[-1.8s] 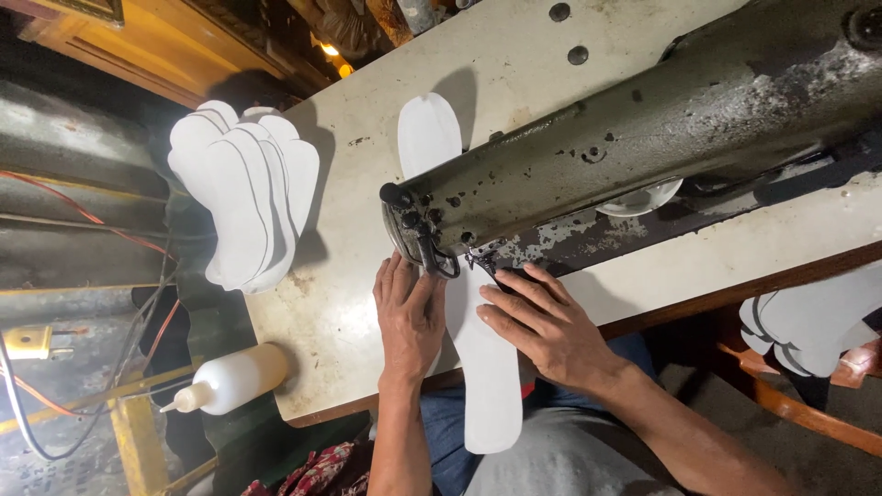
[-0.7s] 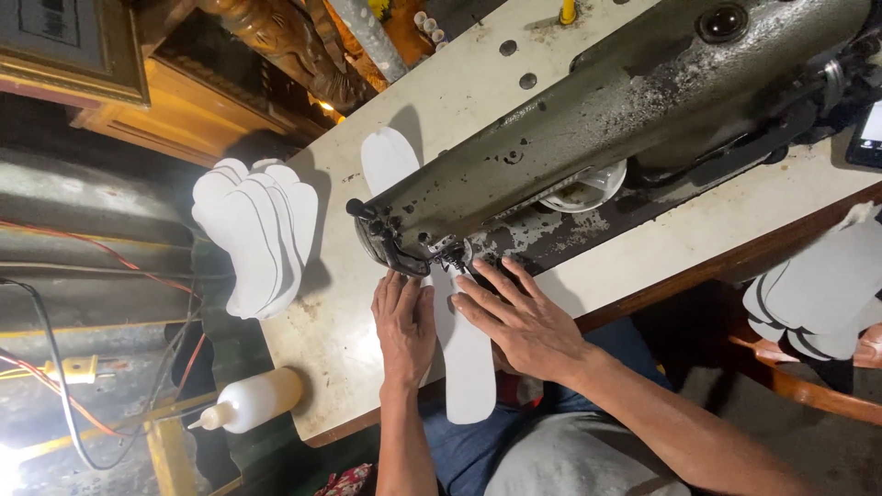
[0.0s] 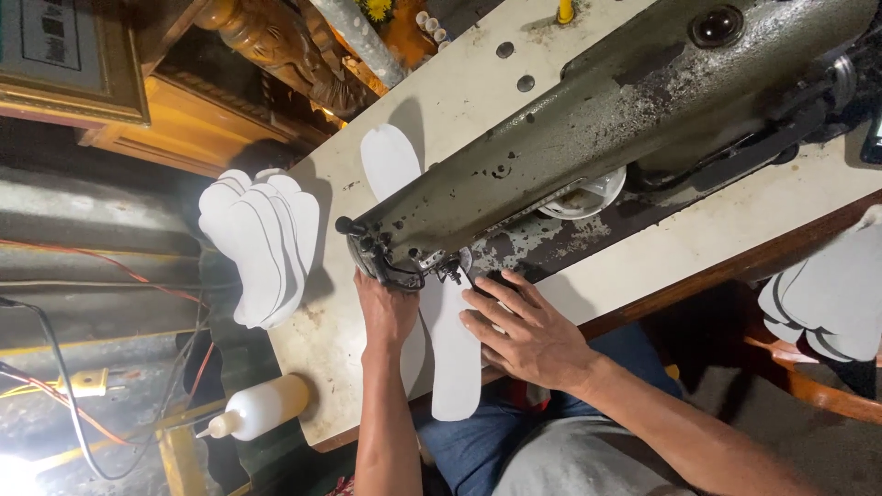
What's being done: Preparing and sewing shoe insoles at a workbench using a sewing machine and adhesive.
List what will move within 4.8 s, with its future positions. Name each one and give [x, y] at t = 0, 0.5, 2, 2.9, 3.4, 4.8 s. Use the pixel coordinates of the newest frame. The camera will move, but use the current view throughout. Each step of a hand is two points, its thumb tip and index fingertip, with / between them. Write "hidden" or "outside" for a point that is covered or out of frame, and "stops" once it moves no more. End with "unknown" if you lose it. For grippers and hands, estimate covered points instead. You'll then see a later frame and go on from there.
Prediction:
white fabric insole: [393, 168] [372, 177] [268, 249] stops
white fabric insole: [452, 338] [445, 332] [443, 314] [445, 309] [442, 305] [445, 295]
left hand: [405, 276]/[384, 236] [388, 248]/[360, 224] [463, 376]/[443, 348] [475, 374]/[448, 333] [478, 367]/[438, 317] [471, 344]/[427, 290]
right hand: [481, 342]/[462, 316] [475, 346]/[458, 312] [476, 338]/[453, 312] [474, 336]/[459, 317] [473, 341]/[461, 321] [477, 353]/[468, 338]

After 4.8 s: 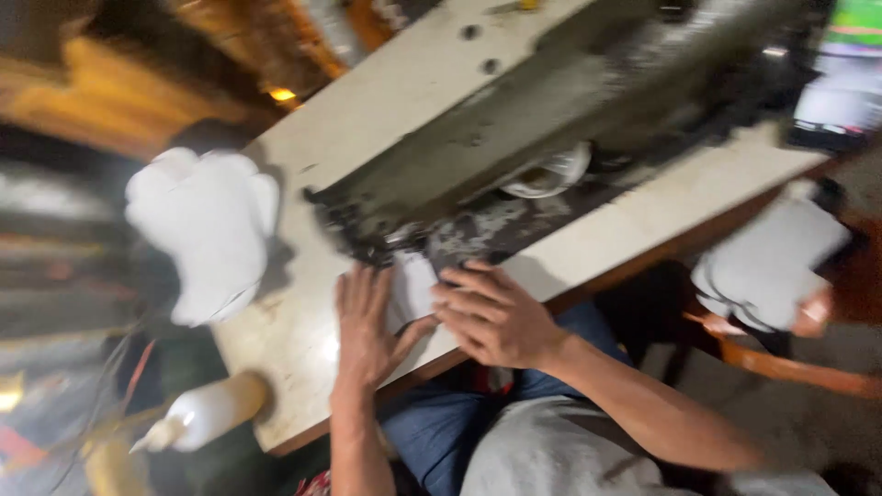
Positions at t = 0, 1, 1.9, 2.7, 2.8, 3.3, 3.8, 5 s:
white fabric insole: [411, 273] [410, 272] [390, 265] [339, 236] [335, 241] [333, 262] [362, 304] [390, 299]
white fabric insole: hidden hidden hidden hidden hidden [762, 253] [780, 257] [567, 362]
left hand: [438, 323]/[392, 270] [431, 299]/[392, 251] [412, 277]/[370, 226] [382, 279]/[355, 240] [382, 282]/[351, 243] [387, 298]/[349, 267] [418, 340]/[376, 314] [451, 369]/[432, 342]
right hand: [446, 326]/[437, 313] [702, 286]/[723, 273] [734, 282]/[733, 267] [693, 287]/[705, 280] [684, 283]/[699, 279] [687, 289]/[693, 279] [762, 260]/[762, 249] [575, 302]/[564, 283]

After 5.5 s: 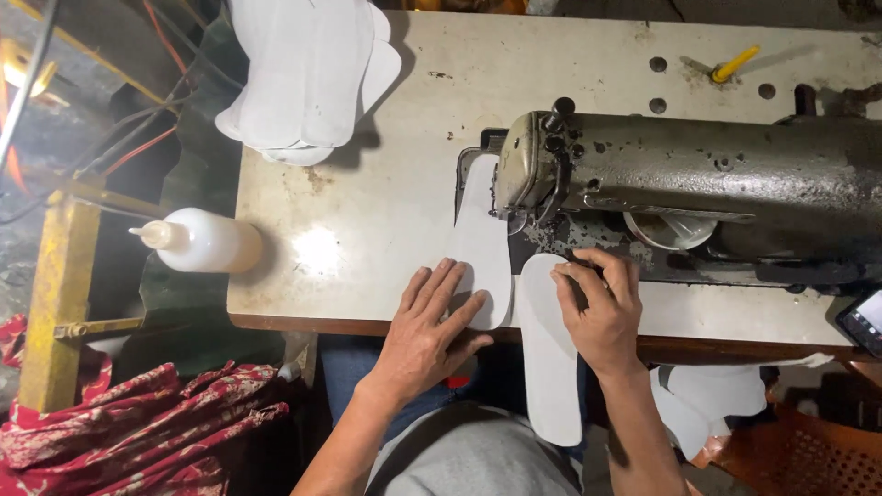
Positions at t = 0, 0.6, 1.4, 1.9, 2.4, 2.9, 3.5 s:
white fabric insole: [480, 241] [483, 232] [483, 211] [483, 199] [480, 184] [482, 171] [488, 156]
white fabric insole: [550, 350] [539, 357] [524, 382] [523, 376] [526, 376] [521, 359] [505, 336]
left hand: [492, 334]/[485, 293] [489, 320]/[488, 284] [486, 299]/[485, 263] [485, 283]/[486, 257] [479, 270]/[483, 244] [474, 253]/[484, 231] [477, 240]/[485, 218]
right hand: [558, 269]/[561, 268] [582, 355]/[558, 310] [534, 341]/[521, 327] [537, 344]/[524, 327] [544, 338]/[533, 326] [540, 331]/[529, 315] [532, 319]/[517, 300]

